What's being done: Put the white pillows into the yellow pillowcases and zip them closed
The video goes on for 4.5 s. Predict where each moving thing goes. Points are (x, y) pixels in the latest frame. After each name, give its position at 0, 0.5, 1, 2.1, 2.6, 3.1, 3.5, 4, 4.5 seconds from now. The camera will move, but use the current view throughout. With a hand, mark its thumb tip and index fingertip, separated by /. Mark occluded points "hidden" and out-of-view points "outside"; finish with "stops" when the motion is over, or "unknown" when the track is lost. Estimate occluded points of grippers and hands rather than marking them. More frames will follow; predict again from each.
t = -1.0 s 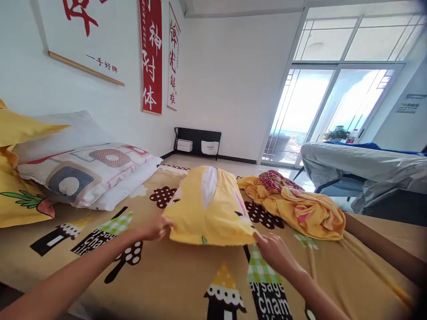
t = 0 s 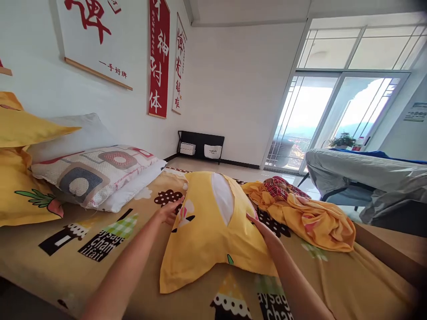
white pillow in yellow pillowcase: (213, 227) (263, 176) (290, 199) hidden (255, 264) (204, 221) (195, 235) (193, 235) (198, 223)
left hand: (183, 198)/(178, 208) (208, 255)/(210, 254) (186, 173)/(173, 146) unknown
right hand: (247, 216)/(242, 221) (255, 133)/(261, 130) (316, 122)/(327, 134) unknown

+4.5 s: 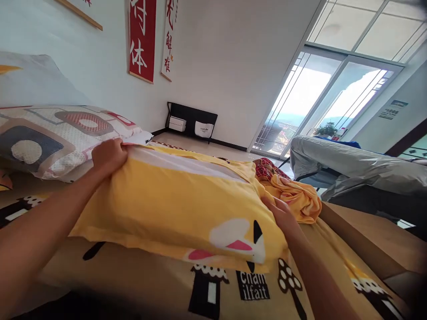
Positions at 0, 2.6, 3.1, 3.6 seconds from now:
left hand: (127, 147)/(124, 151) (240, 197)/(243, 193) unknown
right hand: (253, 199)/(249, 203) (252, 186)/(249, 183) stops

